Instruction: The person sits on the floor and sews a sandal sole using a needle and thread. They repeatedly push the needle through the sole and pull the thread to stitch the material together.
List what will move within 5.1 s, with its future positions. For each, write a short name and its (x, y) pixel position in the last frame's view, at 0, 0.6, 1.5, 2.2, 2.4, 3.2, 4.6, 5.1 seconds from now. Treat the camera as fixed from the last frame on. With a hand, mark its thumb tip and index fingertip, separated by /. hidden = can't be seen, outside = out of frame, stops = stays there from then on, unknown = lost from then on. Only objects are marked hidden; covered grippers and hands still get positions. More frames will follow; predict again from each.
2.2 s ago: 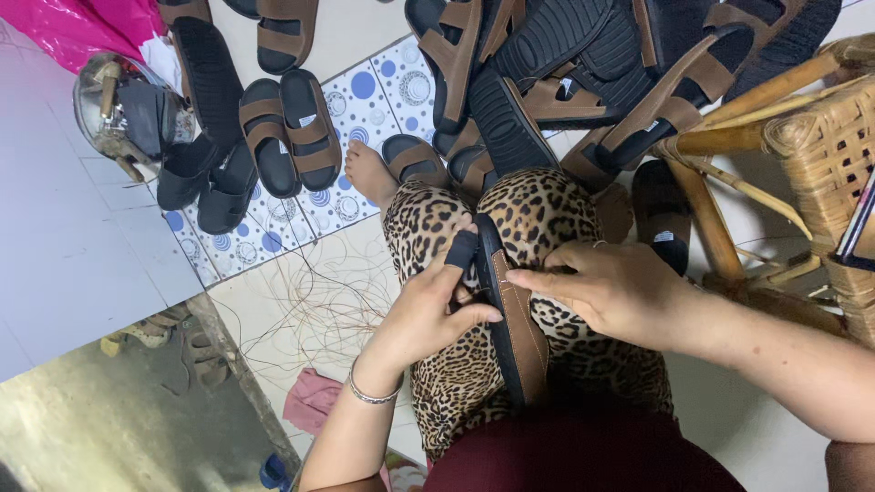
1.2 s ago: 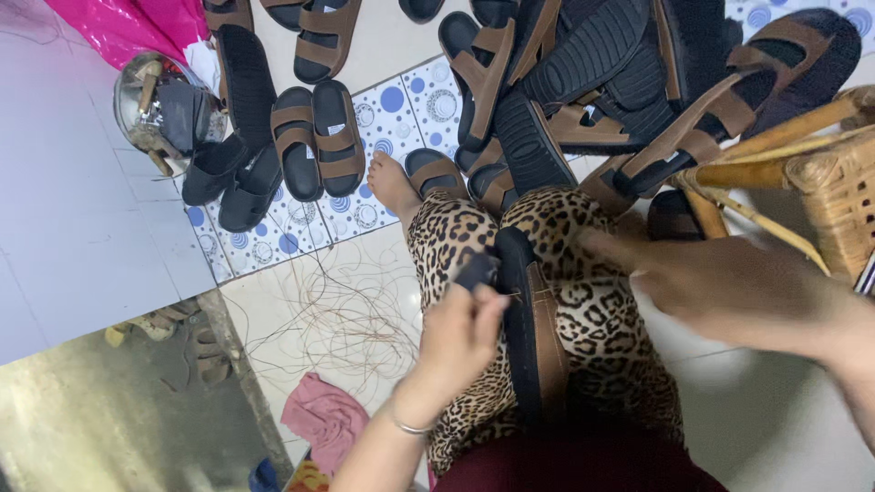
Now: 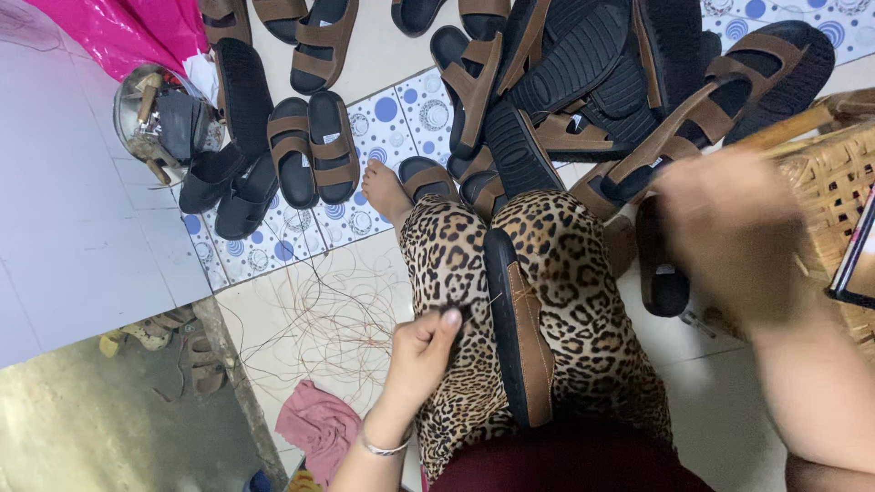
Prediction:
brown and black sandal: (518, 328) (518, 328) (518, 322) (507, 320) (505, 316) (520, 257) stops
wooden-handled sewing awl: hidden hidden (526, 286) (492, 283) (524, 283) (591, 265) hidden (545, 273)
thin brown thread: (489, 299) hidden hidden hidden hidden (508, 282) (518, 266) hidden
left hand: (461, 321)/(457, 353) (388, 163)/(414, 152) (502, 313)/(481, 280) (508, 302)/(477, 289) (474, 308)/(468, 312) (529, 318)/(530, 339) (382, 143)/(401, 148) (493, 293)/(474, 285)
right hand: (662, 203)/(662, 202) (537, 310)/(521, 322) (575, 304)/(524, 283) (516, 284)/(492, 272) (533, 284)/(508, 251) (559, 282)/(561, 296) (538, 257)/(534, 277) (584, 294)/(531, 273)

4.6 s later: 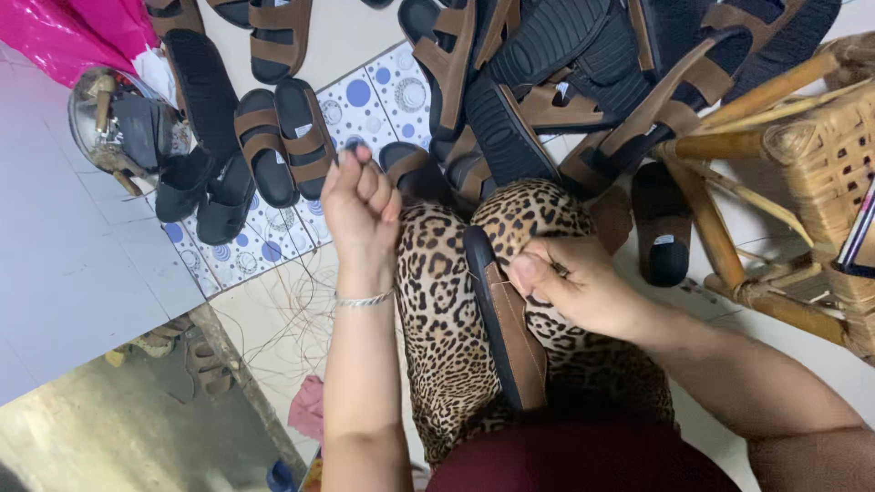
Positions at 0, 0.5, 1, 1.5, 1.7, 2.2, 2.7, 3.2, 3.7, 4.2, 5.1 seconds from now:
brown and black sandal: (507, 321) (507, 321) (504, 334) (505, 346) (505, 342) (512, 337) stops
wooden-handled sewing awl: hidden (532, 283) (533, 276) (496, 285) (518, 282) (638, 273) (573, 266) (574, 302) (546, 294) (521, 287) hidden
thin brown thread: (503, 277) hidden hidden hidden hidden (475, 288) (495, 295) (522, 316) (503, 282) (489, 297) (484, 285)
left hand: (346, 154)/(367, 158) (476, 313)/(457, 302) (494, 317)/(465, 293) (494, 310)/(465, 289) (461, 337)/(462, 331) (449, 298)/(432, 304) (504, 323)/(464, 296) (559, 389)/(536, 402) (504, 217)/(494, 224) (455, 298)/(466, 306) (374, 135)/(405, 139)
right hand: (522, 268)/(520, 288) (574, 301)/(517, 286) (575, 299)/(507, 280) (510, 285)/(480, 251) (529, 292)/(507, 257) (622, 292)/(583, 241) (541, 278)/(527, 292) (539, 288)/(509, 292) (521, 351)/(502, 349) (523, 264)/(536, 263) (514, 278)/(509, 299)

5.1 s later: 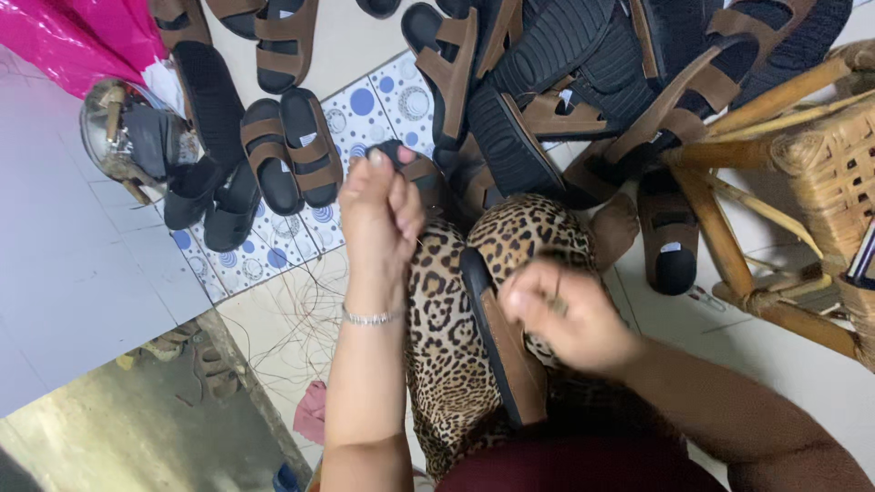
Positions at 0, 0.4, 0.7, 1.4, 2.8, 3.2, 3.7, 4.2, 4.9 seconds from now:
wooden-handled sewing awl: hidden hidden (524, 293) (511, 285) (506, 286) (574, 283) (580, 322) hidden hidden
thin brown thread: (484, 301) (482, 295) hidden hidden hidden (494, 302) (519, 304) (499, 307) (489, 296)
left hand: (373, 152)/(403, 155) (314, 236)/(299, 245) (486, 331)/(461, 317) (499, 329)/(453, 319) (474, 314)/(459, 321) (418, 312)/(417, 297) (517, 331)/(513, 357) (465, 339)/(470, 383) (344, 182)/(370, 172)
right hand: (512, 298)/(507, 319) (600, 265)/(560, 227) (554, 304)/(505, 290) (550, 295)/(507, 286) (592, 276)/(526, 261) (544, 291)/(541, 307) (531, 302)/(521, 317) (643, 158)/(637, 147) (511, 305)/(509, 320)

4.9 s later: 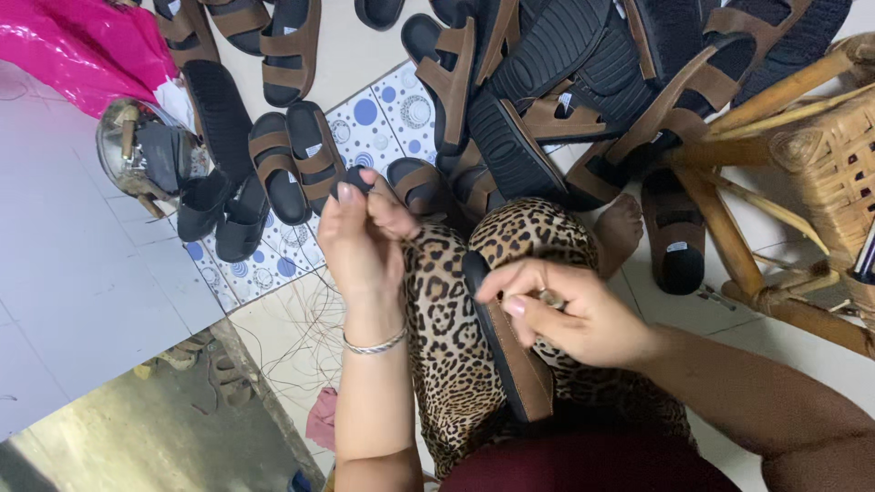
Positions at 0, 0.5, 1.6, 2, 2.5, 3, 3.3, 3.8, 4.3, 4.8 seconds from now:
wooden-handled sewing awl: hidden hidden (487, 303) (504, 304) (572, 305) (521, 304) hidden hidden hidden hidden
thin brown thread: (489, 297) (484, 291) hidden hidden hidden (485, 307) (483, 318) (508, 304) (472, 273) hidden
left hand: (345, 190)/(370, 179) (325, 251)/(305, 253) (499, 330)/(471, 289) (456, 322)/(464, 327) (490, 323)/(464, 333) (464, 319)/(469, 323) (468, 358)/(489, 370) (399, 284)/(428, 263) (330, 171)/(351, 159) (352, 178)/(353, 192)
right hand: (510, 306)/(508, 320) (591, 241)/(570, 183) (516, 307)/(496, 300) (521, 314)/(507, 300) (543, 327)/(538, 326) (547, 269)/(528, 271) (653, 186)/(638, 170) (548, 306)/(540, 311) (505, 308)/(511, 334) (538, 287)/(531, 302)

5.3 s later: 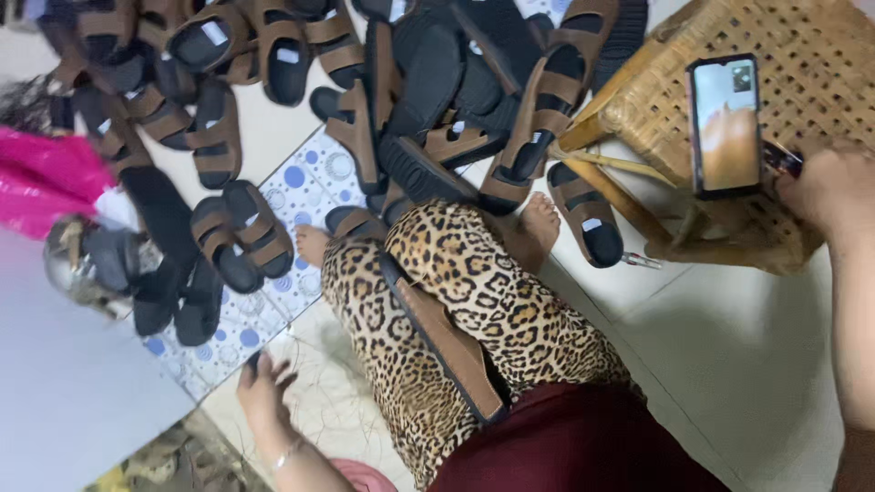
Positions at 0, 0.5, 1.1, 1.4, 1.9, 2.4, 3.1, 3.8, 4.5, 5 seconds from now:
brown and black sandal: (444, 339) (456, 346) (443, 354) (436, 354) (435, 345) (441, 339) (420, 357) (433, 341) (346, 337) (179, 251)
red and blue thread snips: (782, 160) (658, 202) (423, 282) (423, 283) (437, 261) (435, 263) (475, 245) (515, 226) (570, 182) (659, 168)
left hand: (261, 357)/(259, 356) (430, 302)/(402, 300) (383, 290)/(376, 307) (384, 290)/(377, 312) (371, 318)/(383, 328) (401, 308)/(387, 319) (363, 321)/(364, 328) (408, 255)/(392, 262) (279, 412)/(300, 409) (251, 343)/(263, 345)

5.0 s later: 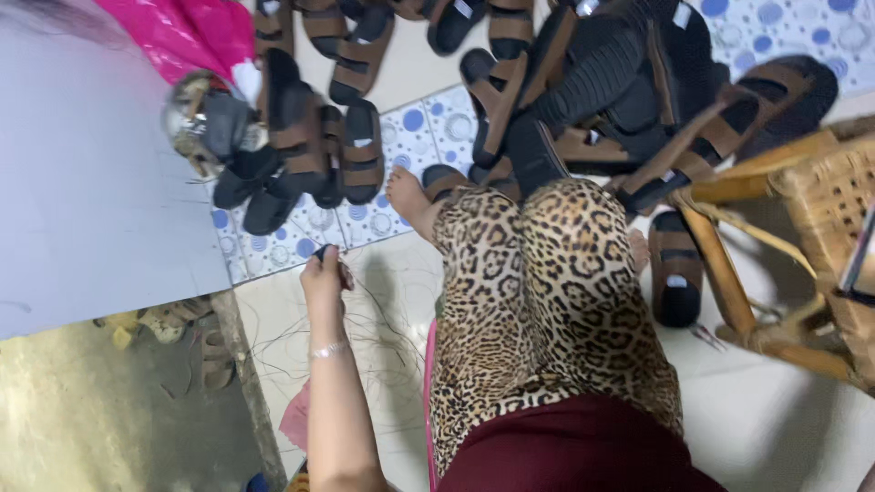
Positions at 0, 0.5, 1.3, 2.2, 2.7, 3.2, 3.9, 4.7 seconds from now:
brown and black sandal: (592, 150) (592, 150) (607, 273) (516, 258) (523, 256) (523, 249) stops
wooden-handled sewing awl: hidden hidden hidden (580, 327) (573, 327) (587, 325) (599, 324) (550, 310)
red and blue thread snips: (827, 248) outside outside hidden hidden hidden hidden hidden
left hand: (330, 248)/(337, 255) (448, 281)/(461, 286) (423, 284)/(481, 312) (513, 347)/(476, 335) (526, 361)/(503, 314) (537, 346)/(510, 318) (520, 482)/(492, 463) (434, 342)/(429, 335)

